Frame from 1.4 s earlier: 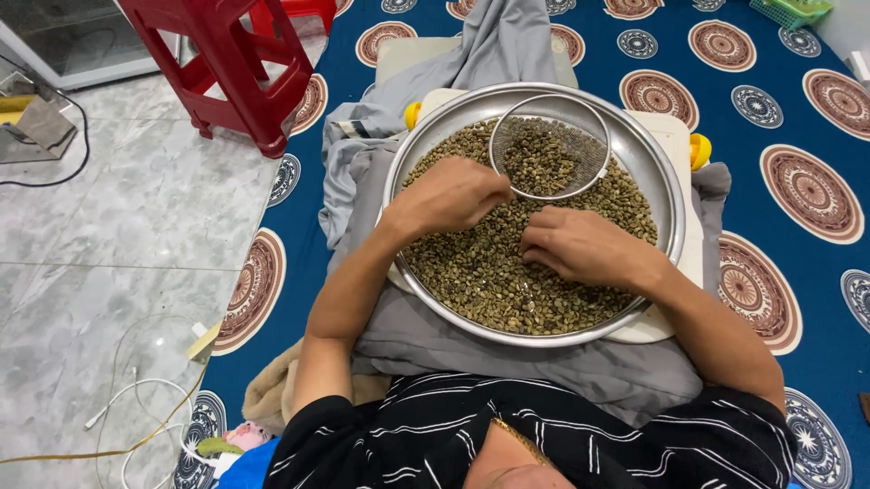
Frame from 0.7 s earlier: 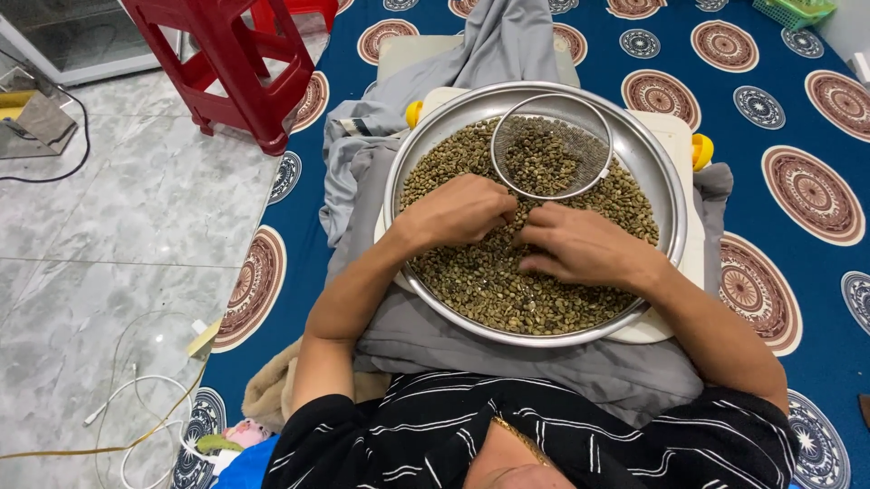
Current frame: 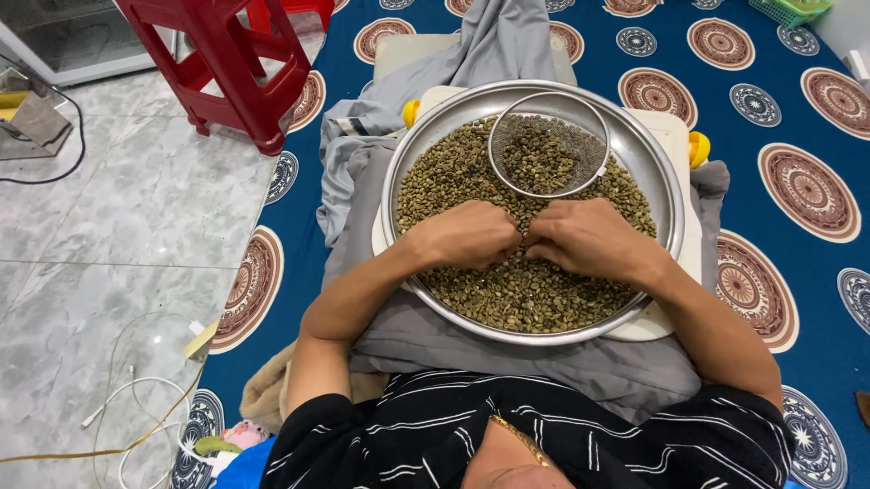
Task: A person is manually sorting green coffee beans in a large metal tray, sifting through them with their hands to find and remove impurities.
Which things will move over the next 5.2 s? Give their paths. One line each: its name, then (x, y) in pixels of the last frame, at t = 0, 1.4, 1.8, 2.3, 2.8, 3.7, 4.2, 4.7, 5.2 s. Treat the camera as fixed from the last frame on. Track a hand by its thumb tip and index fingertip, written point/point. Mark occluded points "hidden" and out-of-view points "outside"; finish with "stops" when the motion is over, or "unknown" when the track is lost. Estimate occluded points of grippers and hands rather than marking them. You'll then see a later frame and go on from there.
left hand: (495, 253)/(497, 256) (488, 195)/(535, 179) (478, 266)/(491, 248) (490, 228)/(498, 231) (505, 196)/(516, 192) (480, 231)/(485, 236) (506, 204)/(515, 206) (500, 240)/(502, 240) (493, 231)/(502, 227)
right hand: (533, 250)/(540, 245) (530, 269)/(520, 244) (533, 248)/(531, 245) (525, 240)/(526, 236) (530, 233)/(530, 227) (525, 242)/(522, 233) (533, 233)/(531, 231) (537, 249)/(531, 239) (536, 253)/(532, 250)

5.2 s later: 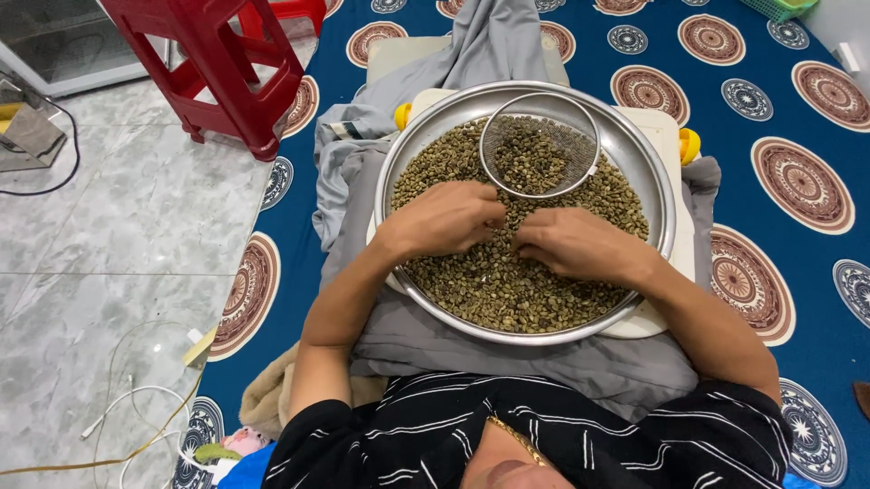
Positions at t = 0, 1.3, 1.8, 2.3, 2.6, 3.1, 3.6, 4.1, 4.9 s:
left hand: (485, 231)/(494, 226) (473, 245)/(468, 244) (502, 173)/(515, 145) (479, 238)/(484, 240) (476, 179)/(495, 157) (470, 225)/(471, 229) (487, 203)/(494, 208) (481, 221)/(485, 220) (469, 247)/(482, 229)
right hand: (529, 251)/(525, 249) (528, 259)/(527, 254) (526, 241)/(528, 240) (530, 227)/(525, 224) (558, 169)/(557, 132) (529, 253)/(527, 244) (528, 244)/(528, 241) (525, 237)/(522, 235) (513, 248)/(509, 237)

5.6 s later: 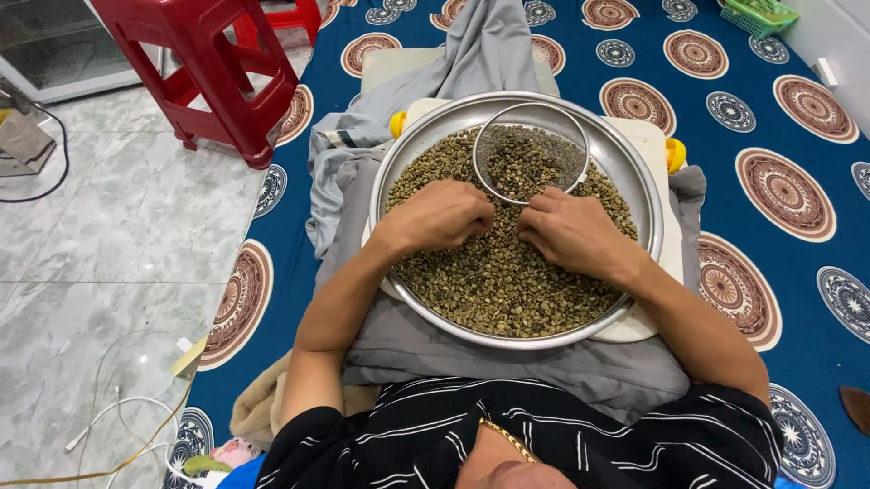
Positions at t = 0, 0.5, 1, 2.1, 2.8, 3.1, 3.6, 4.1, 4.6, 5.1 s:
left hand: (475, 227)/(483, 230) (495, 229)/(497, 229) (480, 228)/(481, 228) (485, 225)/(487, 230) (474, 258)/(494, 233) (488, 229)/(497, 230) (484, 220)/(491, 221) (477, 242)/(481, 241) (479, 234)/(476, 233) (493, 200)/(504, 186)
right hand: (525, 235)/(535, 230) (518, 242)/(519, 234) (516, 249)/(518, 244) (519, 260)/(516, 249) (513, 260)/(526, 251) (520, 252)/(523, 246) (515, 264)/(517, 258) (521, 259)/(520, 253) (512, 254)/(504, 251) (514, 256)/(509, 252)

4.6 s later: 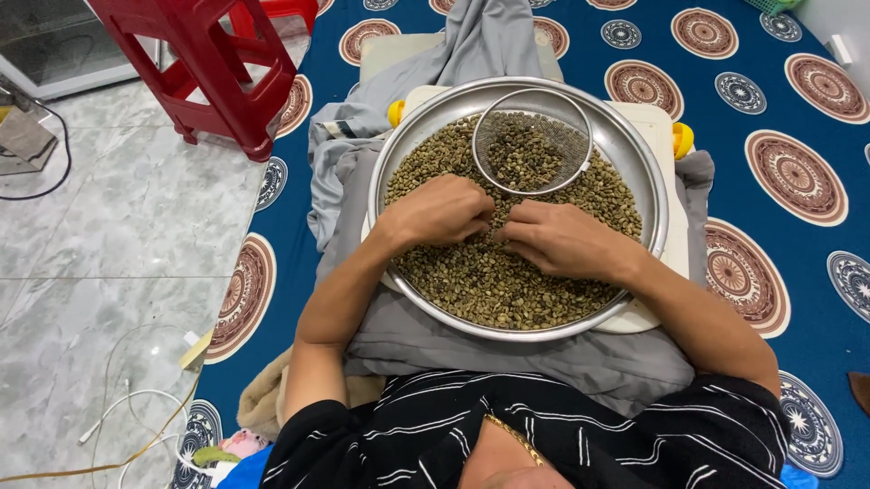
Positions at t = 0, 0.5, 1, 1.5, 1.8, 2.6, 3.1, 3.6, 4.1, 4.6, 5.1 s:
left hand: (479, 224)/(477, 223) (492, 188)/(504, 174) (487, 243)/(489, 243) (490, 216)/(494, 219) (492, 212)/(501, 217) (489, 144)/(504, 141) (465, 231)/(476, 228) (478, 218)/(486, 223) (486, 220)/(496, 215) (476, 206)/(489, 211) (482, 228)/(485, 230)
right hand: (513, 243)/(506, 240) (516, 245)/(511, 241) (526, 236)/(520, 231) (514, 261)/(514, 254) (516, 249)/(518, 245) (518, 225)/(515, 221) (520, 251)/(520, 242) (518, 244)/(520, 239) (527, 213)/(528, 211) (523, 212)/(525, 205) (523, 225)/(522, 217)

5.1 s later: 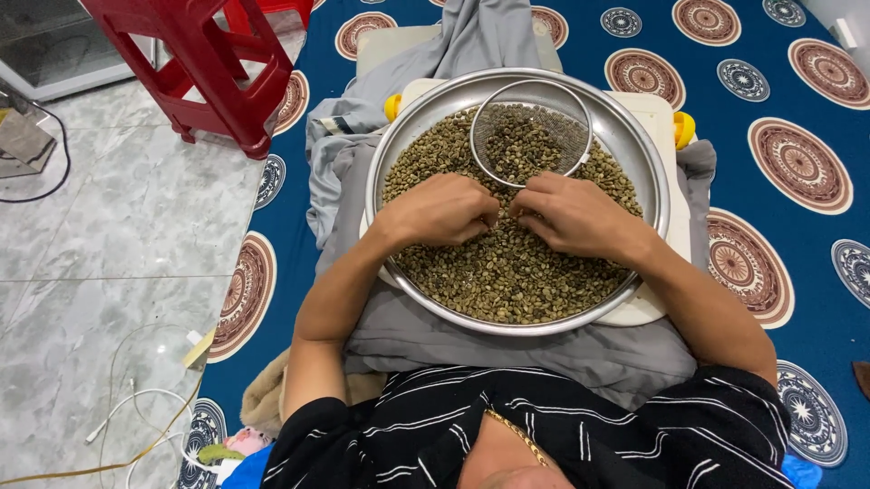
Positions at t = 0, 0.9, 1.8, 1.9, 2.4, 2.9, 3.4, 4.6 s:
left hand: (481, 223)/(484, 225) (473, 228)/(489, 217) (492, 206)/(493, 211) (488, 205)/(489, 210) (478, 227)/(486, 217) (488, 200)/(495, 205) (488, 203)/(495, 204) (481, 226)/(498, 214)
right hand: (523, 219)/(522, 211) (526, 223)/(529, 218) (518, 234)/(526, 228) (517, 235)/(528, 229) (521, 230)/(529, 227) (523, 228)/(523, 226) (531, 227)/(522, 221) (530, 218)/(532, 210)

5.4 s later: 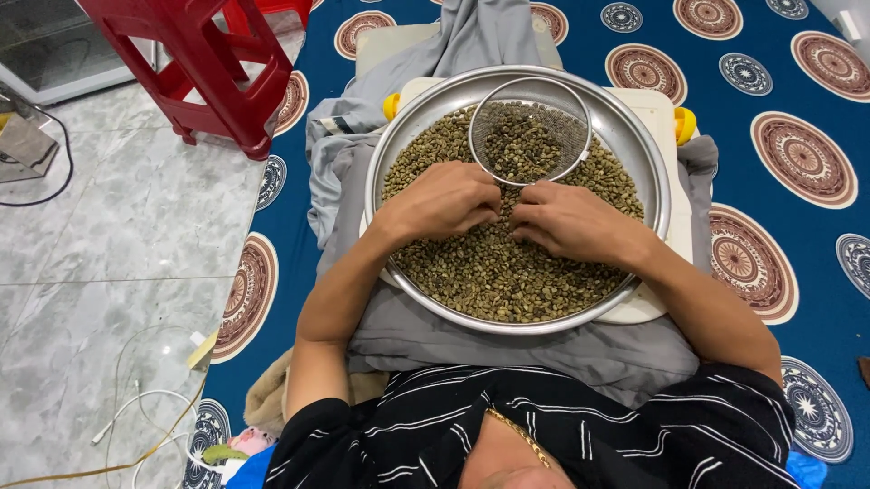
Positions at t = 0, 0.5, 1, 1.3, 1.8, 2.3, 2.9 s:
left hand: (491, 211)/(491, 213) (500, 181)/(517, 169) (477, 215)/(482, 216) (486, 210)/(488, 215) (487, 210)/(492, 219) (485, 197)/(504, 190) (480, 215)/(490, 217)
right hand: (520, 232)/(524, 227) (522, 229)/(526, 221) (523, 226)/(523, 220) (521, 253)/(518, 235) (523, 240)/(520, 234) stops

